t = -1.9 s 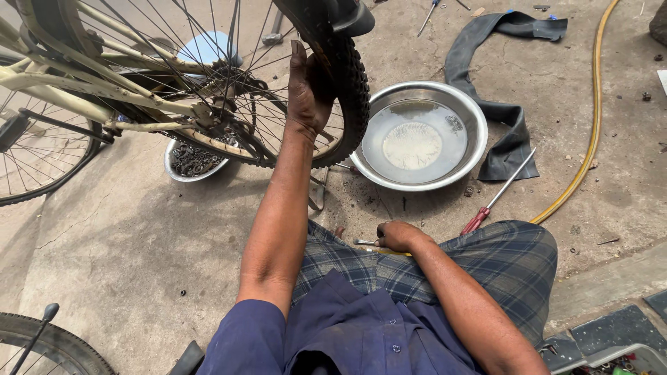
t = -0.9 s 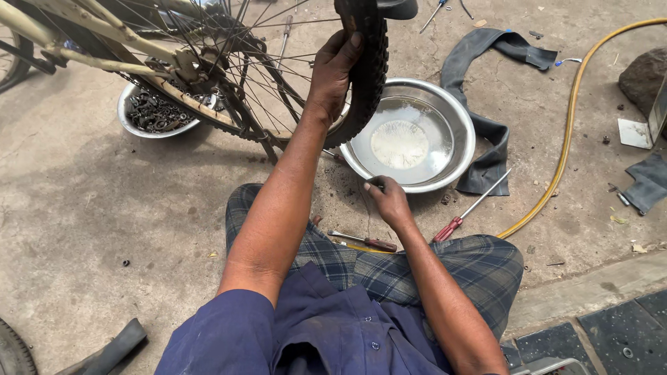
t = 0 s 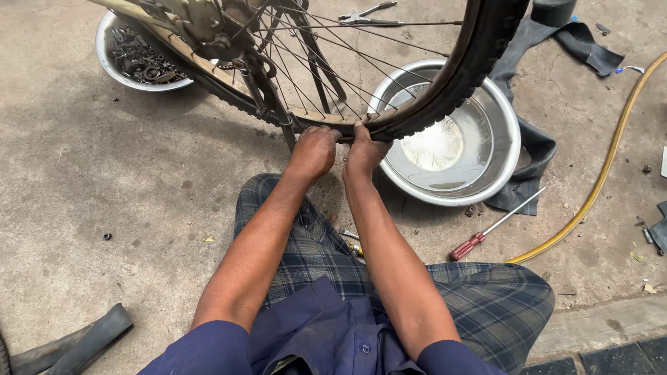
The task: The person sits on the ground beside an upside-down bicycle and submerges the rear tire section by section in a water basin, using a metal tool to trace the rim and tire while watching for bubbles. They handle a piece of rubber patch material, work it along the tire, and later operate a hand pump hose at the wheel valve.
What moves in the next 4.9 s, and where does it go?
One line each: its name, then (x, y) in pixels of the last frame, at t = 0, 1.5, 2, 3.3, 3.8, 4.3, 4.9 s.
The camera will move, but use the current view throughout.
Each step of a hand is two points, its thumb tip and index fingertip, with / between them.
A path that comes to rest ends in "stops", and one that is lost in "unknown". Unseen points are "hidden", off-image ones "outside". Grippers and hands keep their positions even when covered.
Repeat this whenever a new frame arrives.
long strip of gray inner tube rubber: (516, 109) (518, 127) (552, 157) (531, 166) stops
small gray rubber patch piece: (659, 231) (659, 231) (659, 231) (659, 231) outside (650, 221) (543, 258)
left hand: (330, 142)/(337, 136) (311, 185)/(311, 164) (291, 210)/(296, 191) unknown
right hand: (361, 114)/(384, 114) (500, 187)/(510, 192) (609, 251)/(607, 255) (625, 256)/(643, 254) (641, 236)/outside (660, 232)/(656, 223) (601, 257)/(581, 237)

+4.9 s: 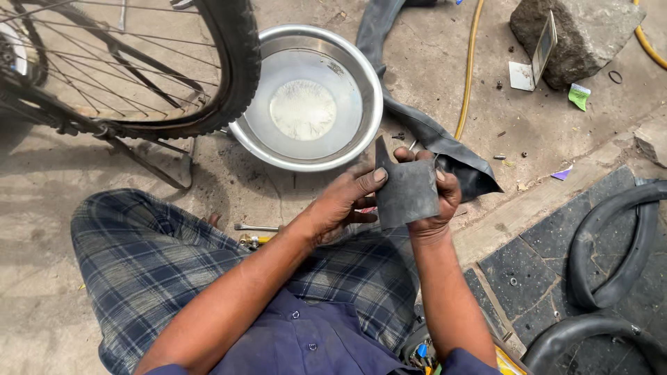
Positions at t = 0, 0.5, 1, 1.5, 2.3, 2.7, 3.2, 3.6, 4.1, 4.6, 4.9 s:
bicycle rear wheel with knobby tire: (125, 57) (125, 57) (125, 57) (125, 57) (72, 78) (32, 37) (18, 7) outside outside outside outside
small gray rubber patch piece: (404, 191) (294, 171) (297, 183) (285, 189) (319, 177) (310, 177) (306, 173) stops
left hand: (376, 172)/(378, 169) (274, 164)/(287, 160) (289, 183)/(297, 176) (284, 187)/(278, 169) (233, 154)/(194, 125) (210, 125)/(197, 109) (150, 61)/(196, 60) (139, 23)/outside (151, 49)/(190, 40) (116, 4)/outside (153, 44)/(171, 7)
right hand: (443, 174)/(424, 162) (370, 162)/(363, 152) (323, 182)/(326, 162) (302, 196)/(302, 183) (315, 179)/(319, 166) (304, 177)/(310, 163) (297, 177)/(301, 165) (299, 174)/(304, 162) (299, 175)/(299, 164) (299, 173)/(302, 161) (300, 173)/(303, 161)

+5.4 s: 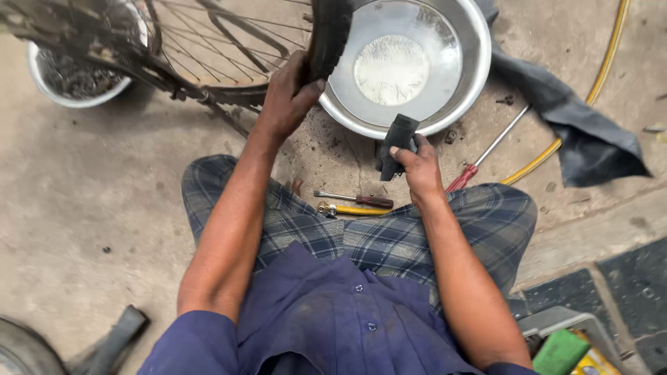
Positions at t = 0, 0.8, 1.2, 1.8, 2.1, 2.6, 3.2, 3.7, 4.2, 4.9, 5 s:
bicycle rear wheel with knobby tire: (208, 42) outside outside outside outside outside outside outside outside outside outside
small gray rubber patch piece: (397, 144) (301, 126) (298, 130) (305, 126) (306, 120) (281, 36) (309, 82) hidden hidden hidden hidden
left hand: (326, 85)/(317, 59) (282, 91)/(293, 75) (306, 80)/(298, 74) (302, 73)/(301, 69) (308, 62)/(305, 61) (307, 56)/(296, 55) (306, 58)/(300, 61) (307, 60)/(296, 61) (306, 63)/(292, 63) (300, 84)/(295, 79) (299, 83)/(297, 78)
right hand: (394, 151)/(396, 134) (312, 111)/(308, 99) (313, 124)/(307, 108) (319, 127)/(316, 108) (324, 120)/(317, 101) (294, 50)/(275, 34) (306, 77)/(312, 72) (296, 77)/(301, 72) (288, 89)/(297, 77) (303, 91)/(308, 88) (301, 88)/(307, 87)

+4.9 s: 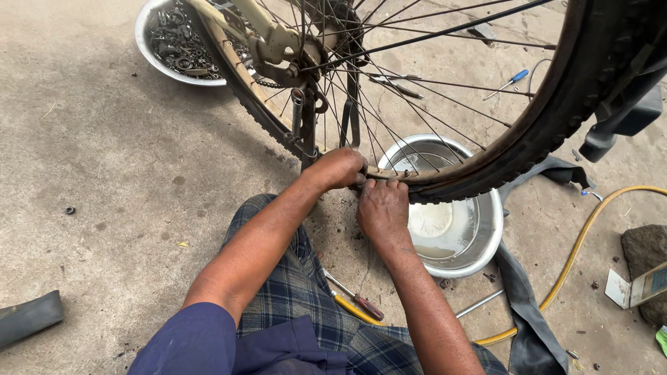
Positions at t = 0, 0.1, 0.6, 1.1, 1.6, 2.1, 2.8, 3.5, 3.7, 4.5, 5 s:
bicycle rear wheel with knobby tire: (386, 68) (385, 62) (386, 60) (381, 62) (381, 63) (383, 60) (372, 85) (358, 78) (358, 65) (349, 102) (348, 153)
left hand: (361, 181)/(359, 175) (359, 179)/(360, 174) (364, 175)/(365, 171) (356, 171)/(359, 169) (362, 174)/(361, 168) (351, 189)/(352, 179) (355, 178)/(360, 178) (379, 189)/(388, 184) (395, 188)/(402, 170) (397, 206)/(393, 175) (372, 187)/(360, 173)
right hand: (369, 193)/(373, 192) (370, 190)/(372, 191) (375, 182)/(375, 178) (365, 186)/(368, 185) (368, 185)/(374, 180) (363, 195)/(370, 176) (360, 221)/(367, 206) (402, 176)/(420, 180) (399, 176)/(411, 176) (507, 269)/(514, 261) (473, 322)/(474, 326)

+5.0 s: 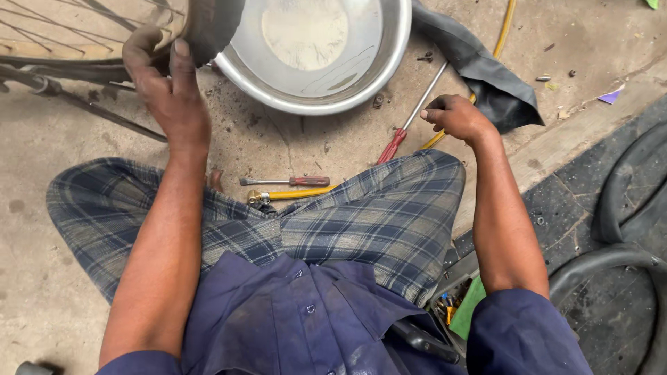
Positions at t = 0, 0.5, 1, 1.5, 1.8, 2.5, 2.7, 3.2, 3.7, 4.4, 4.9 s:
bicycle rear wheel with knobby tire: (104, 26) (146, 33) outside outside outside outside outside outside outside outside outside
short flat screwdriver with dark red handle: (287, 181) (280, 179) (288, 169) (143, 36) (132, 41) (113, 49) (109, 51) (231, 77) (304, 34) (278, 66) (280, 59)
left hand: (182, 52)/(161, 40) (139, 49)/(180, 56) (131, 12)/(170, 17) (158, 12)/(185, 25) (136, 22)/(164, 15) (125, 23)/(162, 22) (125, 22)/(165, 23) (132, 12)/(176, 33) (166, 8)/(225, 7) (160, 10)/(177, 12) (167, 3)/outside
right hand: (420, 115)/(426, 116) (295, 179)/(299, 172) (309, 169)/(315, 159) (250, 37)/(250, 9) outside/(219, 7) (166, 7)/(192, 6) (189, 95)/(194, 67) (275, 120)/(246, 91) (332, 47)/(328, 37) (298, 95)/(298, 88) (282, 102)/(282, 94)

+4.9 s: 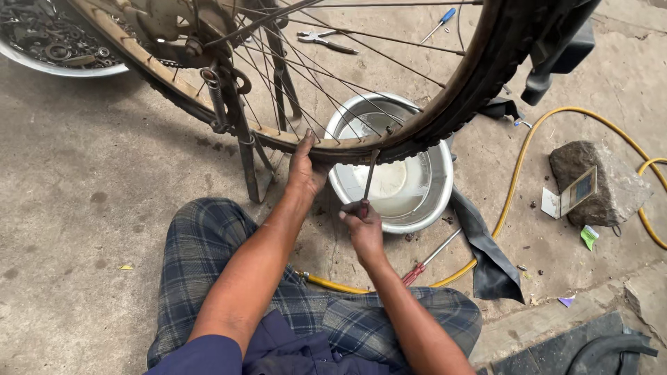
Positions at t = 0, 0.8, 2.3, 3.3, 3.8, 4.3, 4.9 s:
bicycle rear wheel with knobby tire: (297, 57) (325, 61) (306, 62) (329, 69) (333, 63) (340, 86) (317, 66)
short flat screwdriver with dark red handle: (368, 190) (353, 159) (394, 179) (368, 193) (339, 180) (307, 166) (348, 180)
left hand: (309, 128)/(319, 130) (285, 121)/(296, 122) (326, 134)/(337, 134) (298, 127)/(307, 125) (290, 126)/(300, 124) (293, 132)/(306, 128) (298, 130)/(306, 126)
right hand: (345, 214)/(346, 209) (369, 166)/(363, 162) (387, 187)/(389, 188) (388, 209)/(390, 193) (348, 147)/(348, 152) (275, 196)/(298, 162) (366, 193)/(357, 171)

